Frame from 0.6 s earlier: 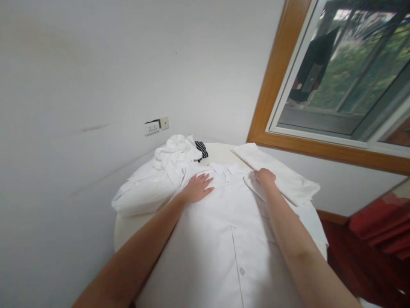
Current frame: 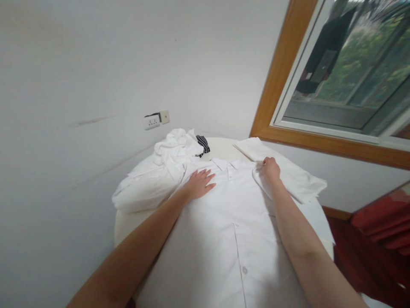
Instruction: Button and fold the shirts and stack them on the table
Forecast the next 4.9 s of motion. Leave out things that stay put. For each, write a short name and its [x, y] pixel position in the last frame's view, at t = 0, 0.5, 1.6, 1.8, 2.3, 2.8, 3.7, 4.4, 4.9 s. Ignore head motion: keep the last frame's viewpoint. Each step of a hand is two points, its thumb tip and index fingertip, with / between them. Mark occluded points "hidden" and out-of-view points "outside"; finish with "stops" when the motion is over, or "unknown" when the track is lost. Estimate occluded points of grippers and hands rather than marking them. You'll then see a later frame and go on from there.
white button-up shirt: [232, 231] [232, 231] [232, 233] [232, 232] [230, 232] [230, 232] [231, 234] [230, 237] [232, 245]
right hand: [266, 165]/[264, 163] [266, 175]/[261, 175] [265, 184]/[264, 188] [275, 191]/[269, 193] [267, 178]/[263, 176] [257, 185]/[253, 186] [241, 200]/[242, 205] [248, 260]/[258, 254] [229, 232]/[221, 243]

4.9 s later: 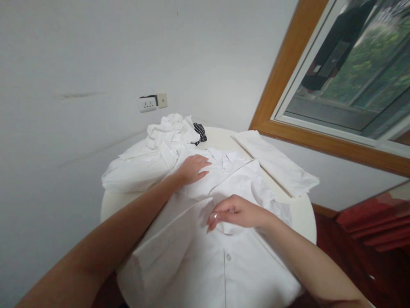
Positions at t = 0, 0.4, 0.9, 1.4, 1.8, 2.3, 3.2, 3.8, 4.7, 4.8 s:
white button-up shirt: [218, 231] [219, 223] [218, 222] [218, 226] [218, 228] [219, 228] [221, 227] [222, 229] [214, 235] [214, 236]
left hand: [209, 172]/[211, 166] [210, 197]/[191, 195] [193, 203]/[182, 202] [172, 207]/[159, 214] [161, 213]/[152, 221] [174, 220]/[175, 208] [196, 246]/[208, 219] [195, 248]/[207, 221] [182, 159]/[175, 159] [179, 153]/[174, 155]
right hand: [215, 218]/[207, 228] [261, 175]/[261, 173] [261, 171]/[264, 172] [259, 170]/[265, 173] [261, 171]/[263, 173] [262, 172]/[264, 173] [239, 183]/[237, 172] [249, 174]/[249, 166] [191, 218]/[185, 197] [187, 223]/[182, 199]

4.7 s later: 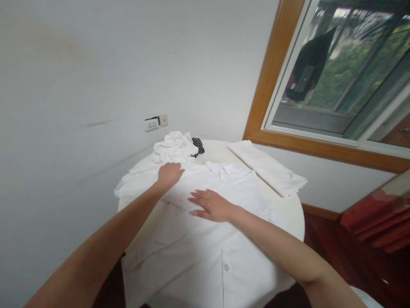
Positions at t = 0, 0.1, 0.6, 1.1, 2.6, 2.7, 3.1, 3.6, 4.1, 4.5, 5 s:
white button-up shirt: [215, 234] [215, 235] [214, 237] [215, 234] [218, 223] [218, 224] [217, 223] [220, 222] [220, 218] [221, 238] [222, 240]
left hand: [184, 169]/[179, 171] [182, 164]/[177, 166] [187, 168]/[185, 165] [199, 188]/[200, 179] [204, 163]/[201, 164] [206, 163]/[201, 164] [208, 165]/[203, 164] [213, 160]/[208, 162] [205, 150]/[203, 149] [196, 205]/[197, 203] [194, 215]/[200, 216]
right hand: [194, 218]/[189, 201] [191, 222]/[186, 204] [191, 227]/[186, 207] [223, 184]/[221, 187] [231, 165]/[235, 167] [231, 166]/[234, 167] [234, 162]/[233, 162] [241, 157]/[240, 155] [241, 153]/[238, 153] [240, 204]/[238, 197] [252, 214]/[237, 210]

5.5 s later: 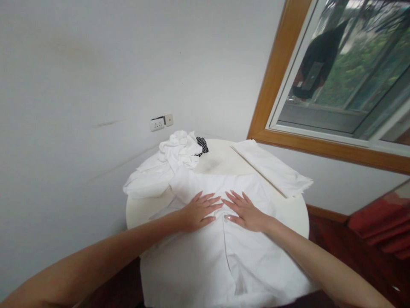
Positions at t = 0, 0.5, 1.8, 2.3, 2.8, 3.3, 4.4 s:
white button-up shirt: [224, 240] [223, 236] [219, 233] [219, 202] [223, 199] [222, 203] [224, 188]
left hand: [216, 218]/[225, 205] [203, 182]/[206, 176] [185, 174]/[184, 170] [186, 155]/[188, 151] [223, 227]/[226, 211] [209, 256]/[220, 232] [170, 185]/[173, 185]
right hand: [227, 218]/[221, 199] [223, 189]/[223, 179] [258, 176]/[259, 175] [259, 163]/[260, 161] [233, 220]/[226, 209] [234, 265]/[224, 240] [292, 202]/[287, 202]

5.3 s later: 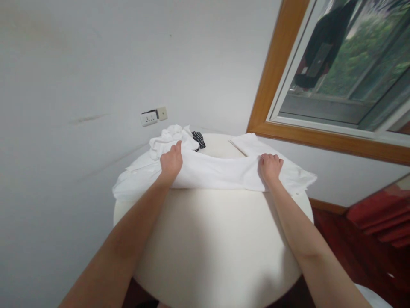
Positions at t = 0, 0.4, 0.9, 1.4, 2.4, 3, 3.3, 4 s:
white button-up shirt: [222, 172] [225, 175] [222, 176] [222, 176] [220, 177] [220, 179] [221, 179] [225, 182]
left hand: [178, 152]/[179, 142] [204, 166]/[210, 159] [210, 180]/[211, 172] [208, 178]/[209, 169] [187, 170]/[179, 165] [187, 171]/[182, 168] [187, 168]/[184, 165] [198, 173]/[197, 161]
right hand: [264, 159]/[263, 158] [256, 160]/[256, 153] [231, 185]/[234, 174] [240, 181]/[244, 172] [260, 172]/[266, 175] [257, 174]/[261, 176] [257, 172]/[261, 173] [259, 170]/[260, 169]

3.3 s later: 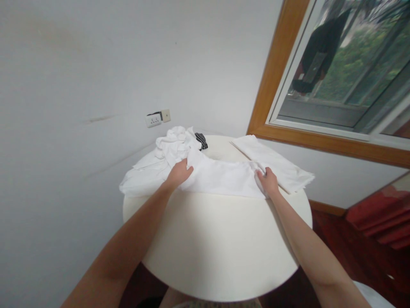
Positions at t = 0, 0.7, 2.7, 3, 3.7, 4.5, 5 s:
white button-up shirt: [223, 177] [227, 179] [275, 162] [278, 165] stops
crumpled white shirt: [156, 164] [156, 164] [156, 164] [156, 164] [158, 163] [178, 171] [193, 178]
left hand: [191, 167]/[188, 164] [201, 170]/[200, 160] [207, 165]/[210, 157] [187, 158]/[180, 154] [188, 163]/[196, 158] [232, 198]/[243, 195] [194, 164]/[194, 153]
right hand: [258, 171]/[261, 172] [259, 169]/[260, 168] [294, 172]/[306, 165] [259, 158]/[258, 149] [224, 178]/[221, 176] [232, 170]/[231, 173] [262, 163]/[260, 164]

